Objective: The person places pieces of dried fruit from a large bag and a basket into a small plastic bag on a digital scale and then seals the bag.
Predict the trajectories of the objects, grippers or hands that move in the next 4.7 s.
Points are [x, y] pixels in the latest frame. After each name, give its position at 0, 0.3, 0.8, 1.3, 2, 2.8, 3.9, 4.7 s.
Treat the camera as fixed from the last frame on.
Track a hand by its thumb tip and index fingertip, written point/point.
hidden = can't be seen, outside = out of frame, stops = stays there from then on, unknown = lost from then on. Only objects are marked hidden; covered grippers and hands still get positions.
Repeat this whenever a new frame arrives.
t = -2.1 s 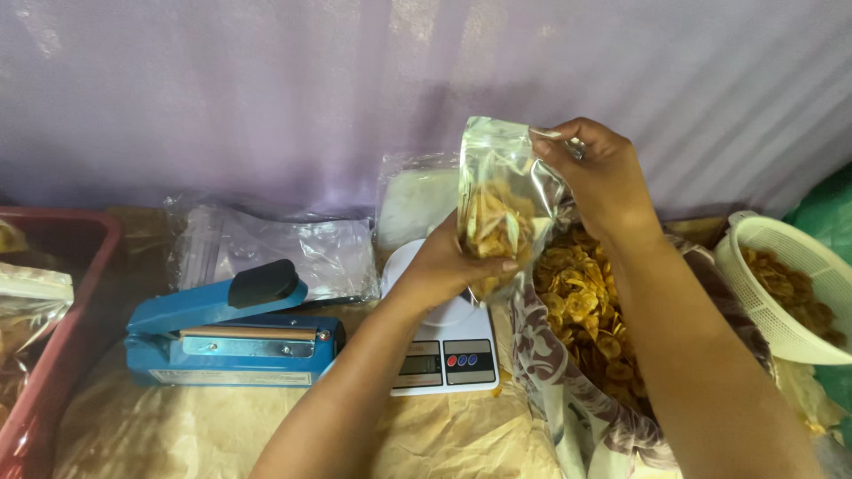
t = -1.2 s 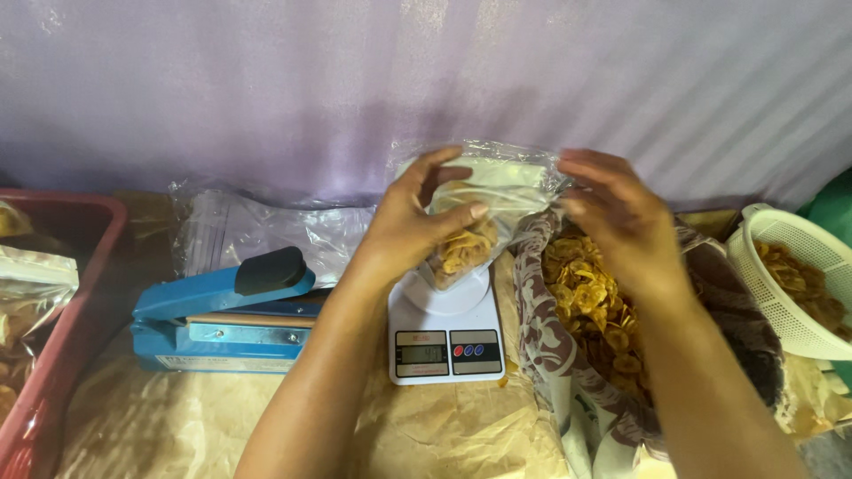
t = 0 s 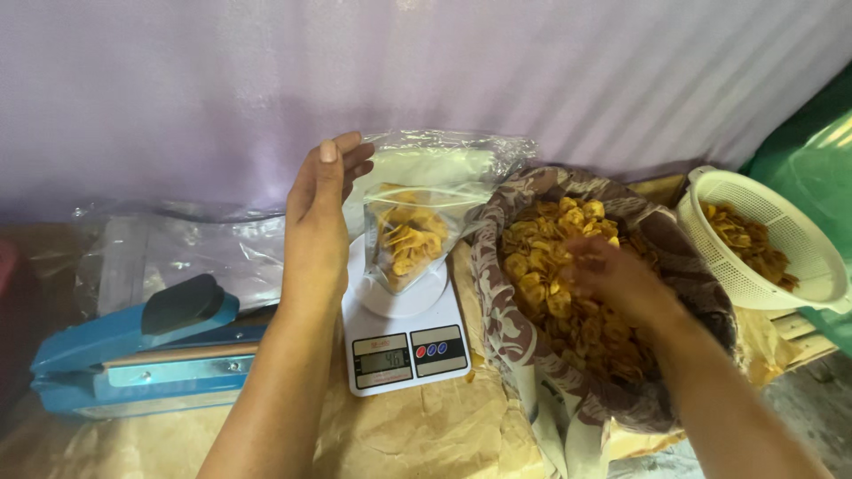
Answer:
few yellow banana chips: hidden hidden hidden hidden hidden hidden [552, 289] [540, 255]
left hand: [324, 148]/[360, 140] [310, 148]/[345, 139] [397, 201]/[381, 167] [525, 282]/[516, 237] [505, 269]/[515, 269] [494, 272]/[501, 250] [515, 287]/[522, 261] [508, 288]/[515, 265]
right hand: [571, 273]/[569, 252] [599, 251]/[603, 246] [579, 283]/[576, 280] [548, 257]/[538, 248] [538, 266]/[528, 260] [555, 272]/[549, 257] [531, 290]/[531, 249] [545, 259]/[541, 234]

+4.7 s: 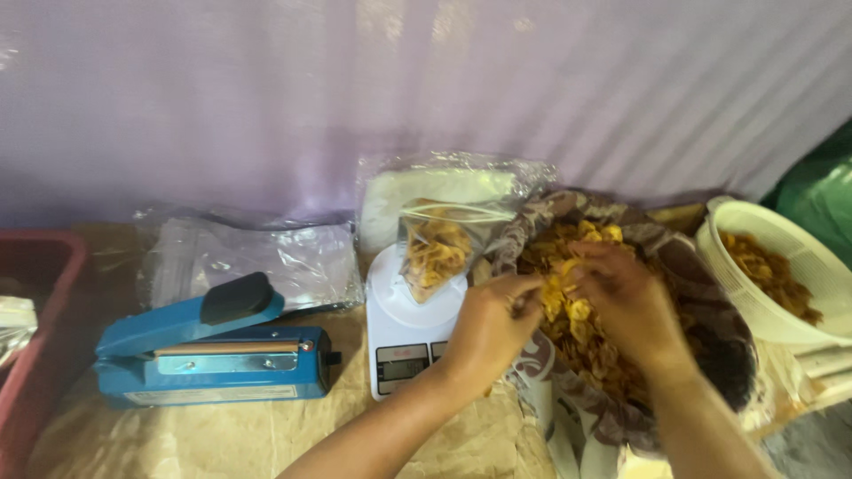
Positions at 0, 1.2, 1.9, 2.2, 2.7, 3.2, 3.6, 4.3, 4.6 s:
clear zip pouch of banana chips: [441, 247] [441, 247] [441, 247] [454, 238] [446, 229] [446, 230] [449, 231] [452, 221] [456, 218]
few yellow banana chips: [568, 271] [464, 196] [470, 200] [515, 187] [478, 192] hidden hidden hidden hidden
left hand: [536, 302]/[544, 280] [393, 208]/[399, 184] [447, 216]/[434, 174] [503, 242]/[378, 189] [472, 241]/[378, 189] [475, 245]/[389, 193] [479, 246]/[393, 195] [488, 241]/[465, 199] [472, 255]/[458, 247]
right hand: [573, 275]/[570, 250] [473, 195]/[468, 176] [497, 204]/[485, 195] [530, 188]/[521, 181] [494, 200]/[483, 194] [447, 175]/[447, 159] [460, 205]/[462, 195] [479, 208]/[466, 194] [462, 186]/[458, 180]

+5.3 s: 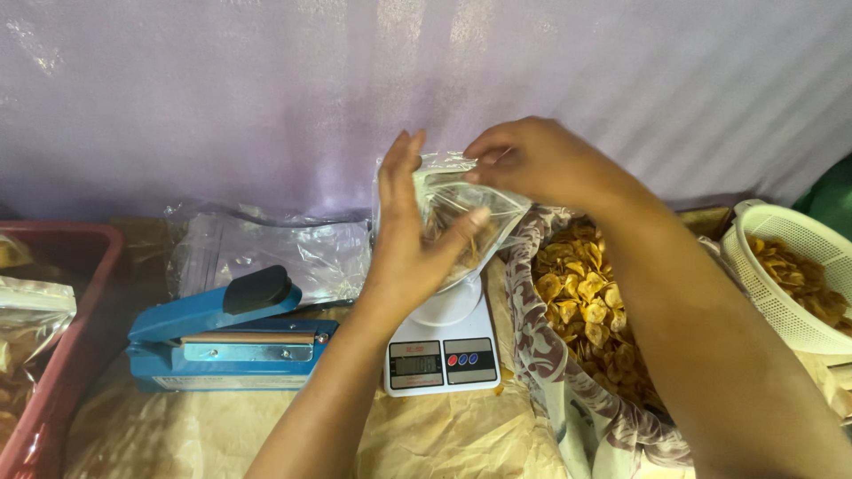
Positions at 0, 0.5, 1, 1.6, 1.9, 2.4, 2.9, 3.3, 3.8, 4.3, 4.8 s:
yellow banana chip: hidden hidden hidden hidden hidden hidden hidden hidden [618, 261] [485, 168] hidden
left hand: [485, 211]/[417, 127] [562, 282]/[569, 244] [527, 284]/[542, 262] [457, 241]/[431, 214] [411, 197]/[416, 186] [425, 212]/[425, 204] [418, 215]/[420, 211] [422, 216]/[422, 212] [423, 216]/[424, 213] [421, 217]/[419, 214] [425, 217]/[426, 212]
right hand: [467, 178]/[468, 159] [572, 289]/[569, 267] [593, 276]/[588, 270] [528, 172]/[521, 156] [510, 172]/[495, 161] [579, 290]/[590, 278] [497, 157]/[492, 147] [597, 211]/[601, 208] [626, 267]/[622, 256] [496, 169]/[476, 149] [596, 285]/[590, 283]

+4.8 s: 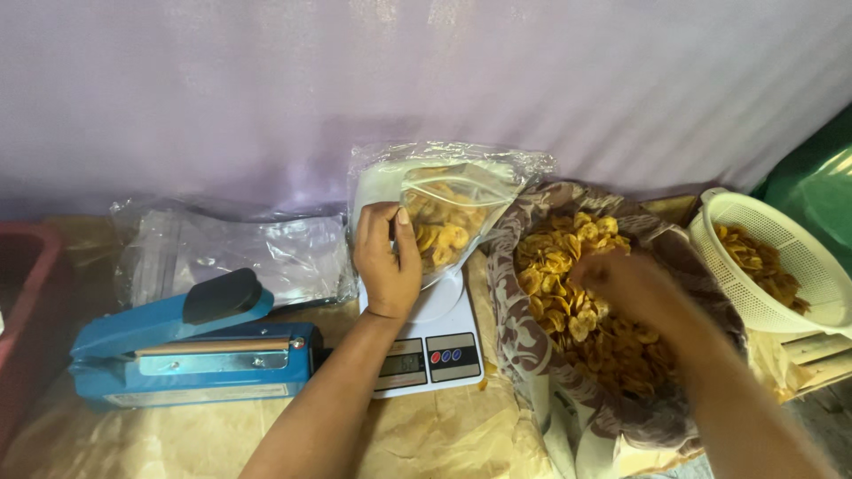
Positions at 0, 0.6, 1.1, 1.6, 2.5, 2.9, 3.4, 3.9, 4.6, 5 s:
yellow banana chip: hidden hidden hidden hidden hidden hidden hidden hidden [583, 269] [466, 164]
right hand: [574, 282]/[567, 280] [567, 190]/[558, 176] [549, 178]/[542, 165] [591, 315]/[583, 303] [545, 169]/[533, 158] [586, 327]/[578, 315] [562, 171]/[555, 157] [562, 203]/[552, 194] [593, 265]/[580, 248] [468, 157]/[449, 142]

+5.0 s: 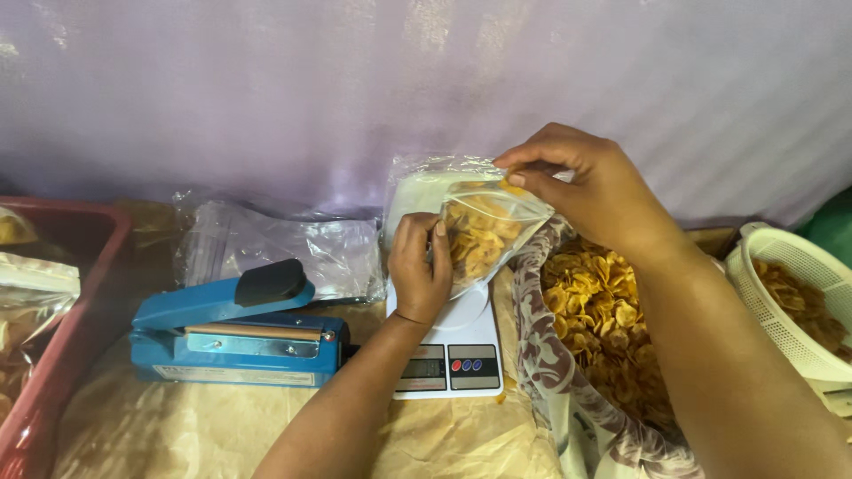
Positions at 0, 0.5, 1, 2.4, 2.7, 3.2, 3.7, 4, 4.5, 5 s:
yellow banana chip: hidden hidden hidden hidden hidden hidden hidden hidden [639, 245] [491, 192]
left hand: [439, 226]/[439, 223] [440, 228]/[440, 221] [440, 230]/[440, 220] [428, 246]/[427, 241] [427, 248]/[426, 241] [430, 247]/[430, 241] [433, 248]/[433, 244] [433, 247]/[433, 243] [431, 246]/[430, 241] [424, 246]/[423, 242]
right hand: [515, 177]/[498, 163] [616, 310]/[620, 311] [629, 303]/[626, 301] [625, 316]/[636, 298] [632, 304]/[637, 295] [665, 313]/[675, 307] [621, 346]/[633, 314] [668, 280]/[675, 267] [650, 250]/[653, 240] [508, 175]/[497, 161]

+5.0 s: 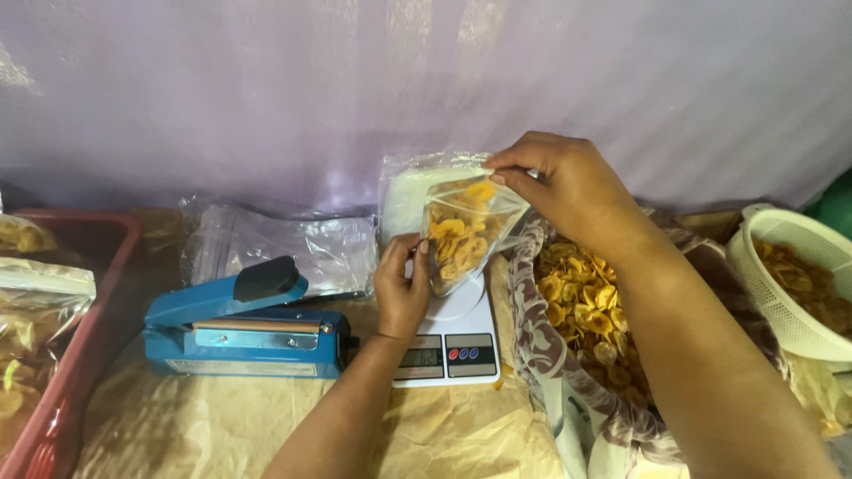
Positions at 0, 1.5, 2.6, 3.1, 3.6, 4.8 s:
yellow banana chip: hidden hidden hidden [635, 242] [501, 190] hidden
right hand: [497, 174]/[486, 161] [565, 195]/[552, 172] [641, 307]/[647, 287] [636, 262]/[634, 242] [516, 186]/[496, 172] [667, 300]/[658, 271]

